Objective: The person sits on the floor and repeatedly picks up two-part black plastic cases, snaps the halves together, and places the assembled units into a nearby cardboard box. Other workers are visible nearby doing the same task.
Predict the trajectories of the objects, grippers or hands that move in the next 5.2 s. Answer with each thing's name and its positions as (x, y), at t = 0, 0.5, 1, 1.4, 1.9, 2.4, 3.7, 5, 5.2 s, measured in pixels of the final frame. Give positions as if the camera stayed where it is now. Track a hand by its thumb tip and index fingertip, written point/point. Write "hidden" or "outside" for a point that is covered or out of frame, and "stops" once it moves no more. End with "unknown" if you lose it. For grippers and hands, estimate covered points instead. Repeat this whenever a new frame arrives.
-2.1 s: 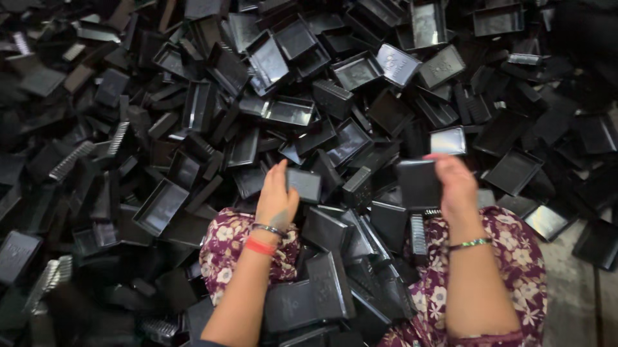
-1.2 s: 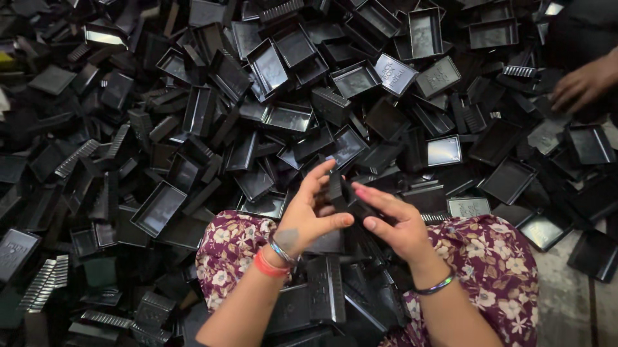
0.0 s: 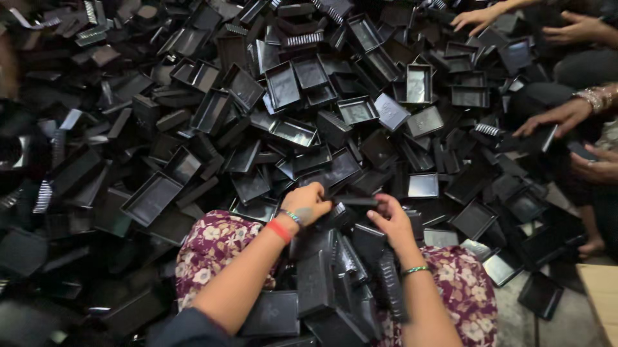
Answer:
black plastic case half: hidden (287, 187) (291, 187) (287, 177) (327, 195) (342, 199) (351, 271) hidden hidden
black plastic case half with ribbed edge: hidden (378, 188) (378, 186) (395, 186) (347, 207) (346, 194) (357, 272) hidden hidden
black plastic case half with ribbed edge: hidden hidden hidden hidden hidden hidden (227, 128) (356, 202) (350, 198)
left hand: (328, 203)/(321, 193) (271, 185)/(272, 173) (298, 194)/(285, 181) (296, 189)/(278, 165) (339, 222)/(332, 166) (334, 197)/(319, 172) (242, 154)/(235, 145) (358, 226)/(363, 181) (355, 217)/(360, 176)
right hand: (370, 211)/(376, 199) (376, 209)/(381, 194) (385, 173)/(380, 188) (391, 179)/(399, 180) (355, 225)/(353, 200) (352, 208)/(362, 186) (384, 196)/(379, 197) (369, 216)/(371, 192) (374, 219)/(380, 192)

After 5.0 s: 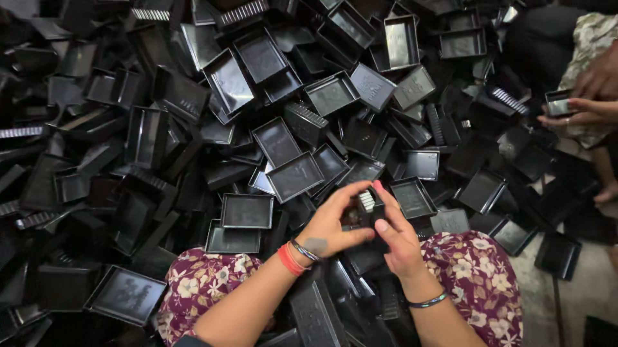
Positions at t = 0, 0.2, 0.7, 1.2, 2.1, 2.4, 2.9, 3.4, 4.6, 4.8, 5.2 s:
black plastic case half with ribbed edge: (359, 207) (352, 206) (360, 215) (352, 220) hidden hidden hidden hidden hidden hidden hidden
black plastic case lid with embossed text: (375, 207) (375, 203) (363, 210) (358, 223) (368, 216) (369, 213) (363, 207) (346, 215) (361, 220) (368, 197) (343, 223)
black plastic case half with ribbed edge: hidden hidden hidden hidden hidden (313, 189) (356, 225) (357, 216) hidden hidden hidden
black plastic case half with ribbed edge: hidden hidden hidden hidden hidden hidden hidden hidden (268, 187) (282, 186) (317, 188)
left hand: (367, 235)/(363, 181) (362, 230)/(358, 176) (368, 243)/(368, 187) (353, 210)/(339, 200) (321, 211)/(331, 204) (310, 187)/(309, 180) (363, 262)/(367, 190) (354, 214)/(344, 180) (331, 195)/(332, 187) (280, 190)/(268, 162) (316, 195)/(317, 168)
right hand: (378, 223)/(374, 190) (385, 227)/(385, 192) (375, 227)/(374, 196) (369, 234)/(372, 208) (393, 226)/(399, 171) (394, 217)/(391, 180) (368, 230)/(390, 188) (351, 267)/(368, 204) (361, 243)/(375, 198) (395, 221)/(383, 196) (356, 254)/(357, 216)

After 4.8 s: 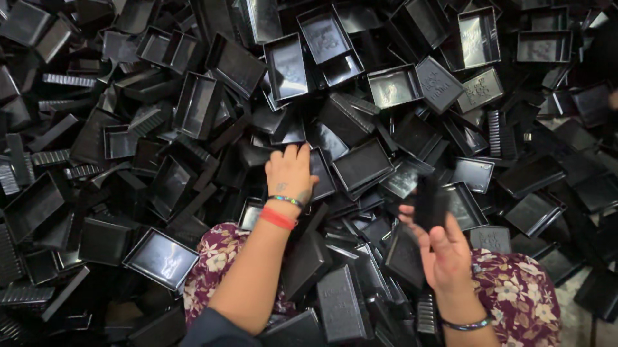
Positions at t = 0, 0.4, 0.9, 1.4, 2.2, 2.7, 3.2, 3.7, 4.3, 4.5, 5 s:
black plastic case lid with embossed text: (430, 202) (400, 226) (410, 220) (404, 222) (408, 217) (331, 300) stops
black plastic case half with ribbed edge: (319, 173) (369, 183) (388, 214) (387, 219) (415, 213) (335, 302) stops
black plastic case half with ribbed edge: hidden hidden hidden hidden hidden hidden hidden (397, 202) (391, 212) (392, 223) (295, 337)
black plastic case lid with embossed text: hidden hidden hidden hidden hidden hidden (411, 221) (437, 219) (408, 221) (403, 231) (294, 344)
left hand: (314, 177)/(307, 146) (360, 189)/(365, 161) (395, 257)/(403, 180) (401, 262)/(413, 187) (388, 220)/(388, 185) (344, 204)/(332, 192) (390, 219)/(389, 211) (368, 227)/(383, 174) (396, 250)/(401, 179) (393, 240)/(400, 197) (359, 216)/(370, 206)
right hand: (437, 229)/(424, 200) (390, 255)/(399, 218) (403, 248)/(412, 214) (410, 252)/(408, 219) (418, 242)/(436, 215) (433, 234)/(404, 210) (398, 256)/(423, 193) (423, 243)/(442, 204) (410, 253)/(412, 218) (391, 275)/(404, 214) (485, 236)/(439, 213)

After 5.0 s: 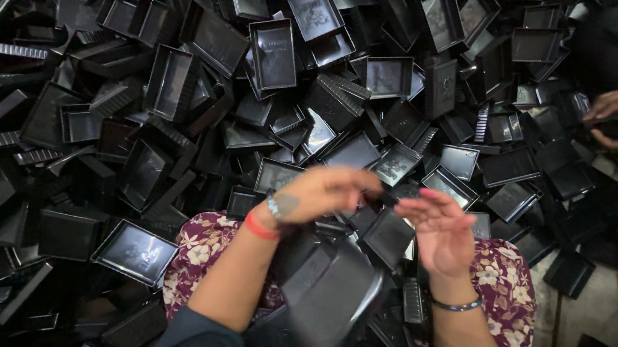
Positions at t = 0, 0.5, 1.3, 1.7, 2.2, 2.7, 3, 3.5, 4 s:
black plastic case half: hidden (400, 226) (408, 194) (430, 188) (413, 199) (418, 178) (416, 179) (406, 180) (409, 188)
glossy black plastic case half: hidden (374, 233) (372, 161) (341, 132) (389, 188) (396, 185) (399, 183) (393, 182) (403, 195)
left hand: (346, 200)/(357, 191) (372, 214)/(376, 215) (362, 189)/(371, 183) (322, 149)/(308, 119) (395, 211)/(378, 149) (394, 210)/(398, 148) (395, 209)/(400, 151) (401, 187)/(388, 149) (391, 183)/(388, 164)
right hand: (468, 219)/(425, 198) (378, 233)/(416, 192) (419, 214)/(418, 179) (418, 214)/(432, 184) (421, 216)/(412, 178) (424, 197)/(425, 172) (421, 195)/(420, 168) (391, 208)/(418, 173) (420, 217)/(431, 188)

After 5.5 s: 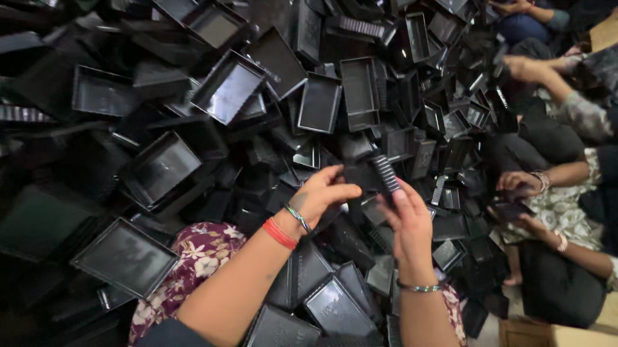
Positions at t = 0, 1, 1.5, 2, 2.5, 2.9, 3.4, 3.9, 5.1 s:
black plastic case lid with embossed text: (360, 177) (359, 192) (363, 203) (364, 201) (356, 212) (318, 302) stops
black plastic case half with ribbed edge: (386, 179) (376, 189) (387, 196) (373, 202) (362, 207) (319, 305) stops
black plastic case half with ribbed edge: hidden hidden hidden hidden hidden hidden (364, 191) (370, 199) (334, 189)
left hand: (356, 191)/(360, 175) (351, 183)/(342, 168) (359, 202)/(345, 159) (359, 199)/(343, 161) (345, 183)/(333, 176) (347, 199)/(353, 190) (343, 193)/(330, 156) (351, 217)/(364, 206) (337, 185)/(335, 155)
right hand: (400, 191)/(394, 179) (366, 223)/(377, 204) (397, 213)/(399, 194) (377, 213)/(379, 191) (348, 227)/(353, 203) (347, 198)/(377, 172) (373, 202)/(375, 191) (370, 223)/(359, 210) (347, 214)/(359, 188)

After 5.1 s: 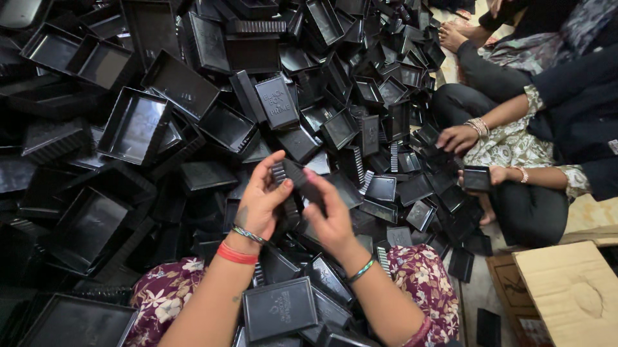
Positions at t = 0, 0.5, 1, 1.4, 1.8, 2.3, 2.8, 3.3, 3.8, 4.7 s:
black plastic case half with ribbed edge: (285, 188) (250, 181) (252, 176) (255, 179) (298, 184) (288, 187) (302, 200) (321, 280) hidden hidden
black plastic case lid: hidden hidden (320, 162) (329, 151) (315, 184) (320, 203) (308, 196) (307, 283) hidden hidden
black plastic case half: hidden hidden hidden hidden hidden hidden hidden hidden (326, 187) (270, 165)
left hand: (289, 183)/(280, 154) (217, 163)/(234, 147) (214, 164)/(231, 146) (228, 163)/(236, 152) (294, 194)/(293, 161) (295, 195)/(299, 160) (291, 189)/(298, 174) (312, 249)/(331, 227) (271, 168)/(274, 162) (279, 170)/(278, 157)
right hand: (305, 208)/(310, 179) (308, 206)/(303, 190) (330, 168)/(334, 162) (326, 157)/(338, 151) (318, 195)/(327, 164) (325, 216)/(321, 188) (308, 234)/(320, 191) (377, 193)/(357, 172) (327, 183)/(341, 161) (308, 206)/(305, 188)

